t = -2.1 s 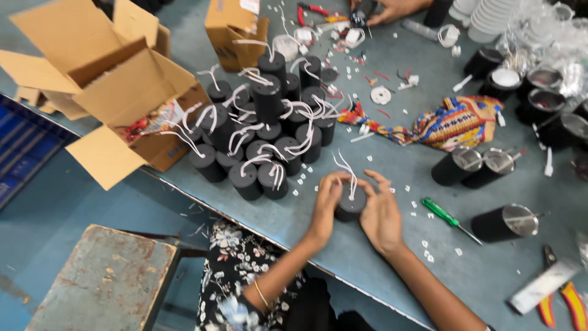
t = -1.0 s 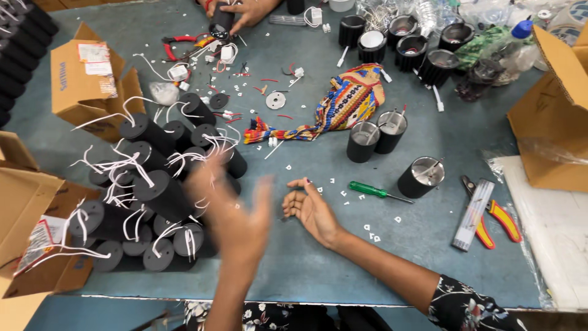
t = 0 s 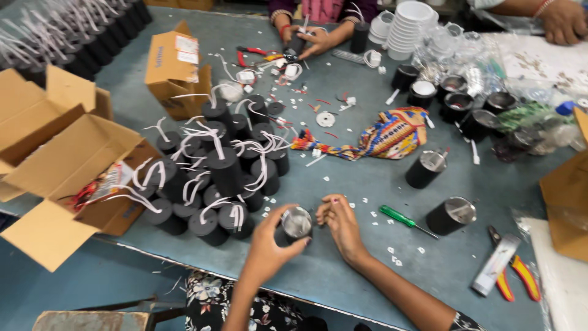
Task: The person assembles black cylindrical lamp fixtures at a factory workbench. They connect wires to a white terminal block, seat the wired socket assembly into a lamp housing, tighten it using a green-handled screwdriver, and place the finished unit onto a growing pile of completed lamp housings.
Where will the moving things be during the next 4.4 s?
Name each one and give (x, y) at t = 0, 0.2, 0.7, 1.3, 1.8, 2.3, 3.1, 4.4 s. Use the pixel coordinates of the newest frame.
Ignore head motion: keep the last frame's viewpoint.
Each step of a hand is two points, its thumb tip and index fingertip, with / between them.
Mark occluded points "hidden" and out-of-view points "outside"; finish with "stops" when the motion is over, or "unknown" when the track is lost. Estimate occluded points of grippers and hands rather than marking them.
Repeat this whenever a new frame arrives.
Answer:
white driver module with wires and terminal block: (245, 77) (245, 77) (245, 77) (260, 74) (348, 93) hidden hidden (340, 230)
grey round cap with holes: (325, 119) (325, 119) (325, 119) (325, 119) (325, 119) (329, 120) (349, 137) (319, 199)
left hand: (307, 240)/(296, 207) (301, 250)/(291, 218) (310, 236)/(295, 204) (308, 222)/(302, 202) (301, 249)/(288, 218) (300, 249)/(287, 219) (302, 254)/(284, 221) (305, 244)/(300, 233)
right hand: (336, 202)/(325, 202) (333, 203)/(321, 204) (256, 84)/(249, 76) (228, 74)/(230, 62) (323, 94)/(317, 92) (309, 124)/(314, 108) (331, 146)/(343, 128) (340, 227)/(341, 225)

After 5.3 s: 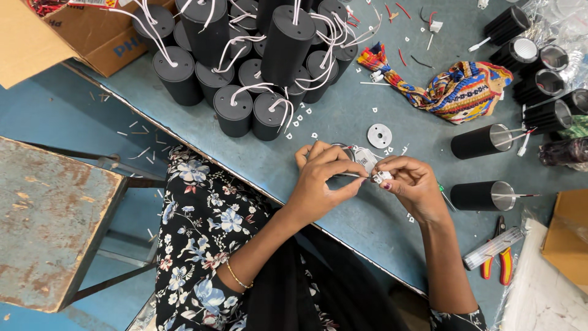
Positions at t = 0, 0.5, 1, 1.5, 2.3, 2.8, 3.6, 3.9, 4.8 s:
open black cylindrical lamp housing: (338, 156) (341, 159) (335, 162) (340, 162) (351, 159) (347, 157) (327, 169) stops
white driver module with wires and terminal block: (369, 165) (368, 168) (363, 176) (370, 164) (372, 171) (368, 171) (406, 176) (404, 179) (426, 172)
left hand: (361, 184)/(363, 175) (363, 186)/(365, 179) (350, 165)/(348, 147) (361, 166)/(360, 161) (361, 172)/(357, 172) (367, 160)/(365, 153) (404, 203)/(388, 174) (398, 193)/(390, 176) (396, 216)/(387, 173)
right hand: (383, 186)/(382, 170) (380, 186)/(378, 171) (387, 181)/(377, 169) (386, 178)/(381, 167) (375, 178)/(375, 166) (379, 186)/(377, 154) (422, 171)/(427, 152) (416, 189)/(429, 179) (429, 185)/(412, 180)

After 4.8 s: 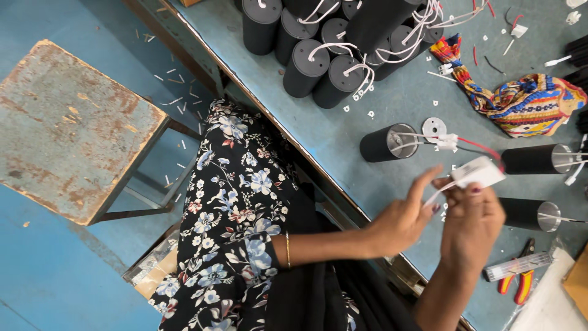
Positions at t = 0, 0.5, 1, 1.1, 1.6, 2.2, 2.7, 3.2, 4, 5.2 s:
open black cylindrical lamp housing: (389, 143) (389, 143) (404, 151) (405, 156) (418, 166) (418, 166) (418, 166) (418, 166) (412, 167) (393, 161)
white driver module with wires and terminal block: (477, 174) (481, 169) (468, 185) (461, 190) (467, 190) (452, 184) (419, 185) (414, 190) (410, 186) (416, 176)
left hand: (432, 212)/(434, 167) (414, 225)/(416, 172) (404, 171)/(402, 132) (398, 178)/(404, 135) (424, 165)/(425, 141) (426, 152)/(424, 144) (419, 156)/(424, 132) (424, 159)/(427, 138) (411, 170)/(445, 143) (404, 200)/(420, 132)
right hand: (477, 187)/(458, 180) (493, 183)/(466, 179) (466, 197)/(462, 183) (454, 203)/(457, 188) (461, 208)/(469, 184) (452, 203)/(469, 186) (421, 203)/(431, 185) (415, 209)/(427, 191) (404, 190)/(420, 184) (416, 190)/(427, 186)

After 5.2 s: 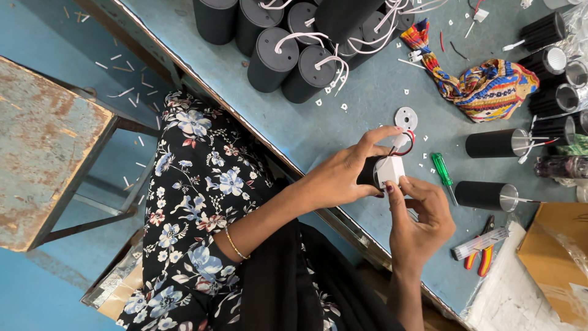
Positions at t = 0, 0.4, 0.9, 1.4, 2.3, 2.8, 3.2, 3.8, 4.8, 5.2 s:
left hand: (380, 196)/(394, 128) (383, 196)/(393, 130) (383, 195)/(391, 136) (385, 195)/(389, 136) (386, 195)/(382, 155) (387, 194)/(383, 153) (382, 196)/(380, 153) (381, 195)/(377, 158) (380, 197)/(388, 177) (384, 195)/(392, 172)
right hand: (392, 185)/(402, 181) (396, 185)/(403, 182) (392, 178)/(407, 185) (394, 177)/(406, 186) (391, 188)/(401, 175) (391, 194)/(389, 179) (389, 183)/(394, 166) (382, 177)/(404, 164) (416, 171)/(427, 161) (411, 178)/(419, 172)

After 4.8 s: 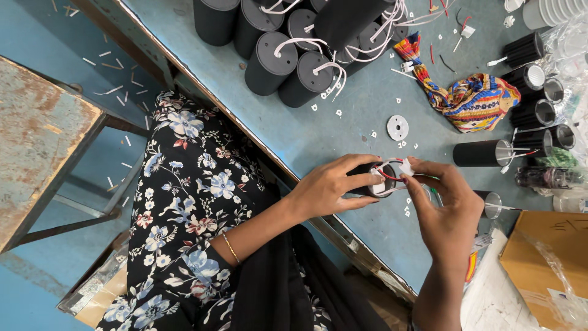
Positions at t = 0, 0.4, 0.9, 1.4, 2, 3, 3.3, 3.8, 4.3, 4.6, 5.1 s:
left hand: (371, 202)/(379, 182) (375, 200)/(383, 178) (375, 199)/(384, 181) (376, 200)/(381, 183) (377, 200)/(388, 164) (384, 199)/(383, 165) (382, 175)/(383, 164) (386, 169)/(384, 163) (381, 174)/(381, 167) stops
right hand: (407, 177)/(417, 168) (401, 184)/(409, 179) (398, 177)/(406, 170) (393, 179)/(396, 176) (392, 179)/(398, 172) (391, 183)/(394, 175) (391, 176)/(396, 171) (391, 178)/(396, 170) (392, 172)/(397, 172) (389, 180)/(391, 175) (389, 178)/(393, 172)

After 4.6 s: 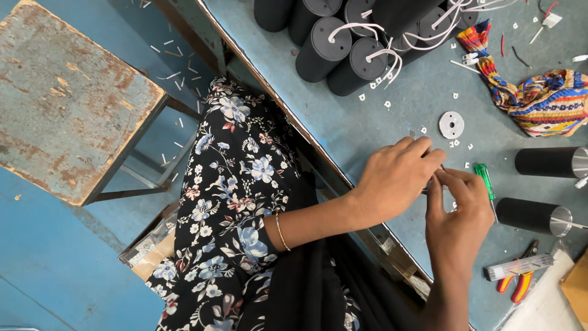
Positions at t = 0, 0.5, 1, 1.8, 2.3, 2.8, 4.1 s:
open black cylindrical lamp housing: (426, 183) (426, 183) (424, 180) (415, 175) (417, 175) (414, 172) (413, 174)
white driver module with wires and terminal block: (426, 182) (425, 182) (424, 182) (421, 179) (421, 177) (423, 174) (414, 177)
left hand: (424, 175)/(430, 164) (422, 174)/(429, 164) (423, 172)/(428, 161) (409, 195)/(426, 163) (415, 196)/(417, 163) (410, 191)/(417, 161) (418, 166)/(420, 155)
right hand: (434, 179)/(438, 174) (435, 177)/(440, 171) (435, 170)/(440, 167) (428, 180)/(432, 167) (430, 177)/(435, 167) (434, 178)/(431, 163) (423, 174)/(431, 168)

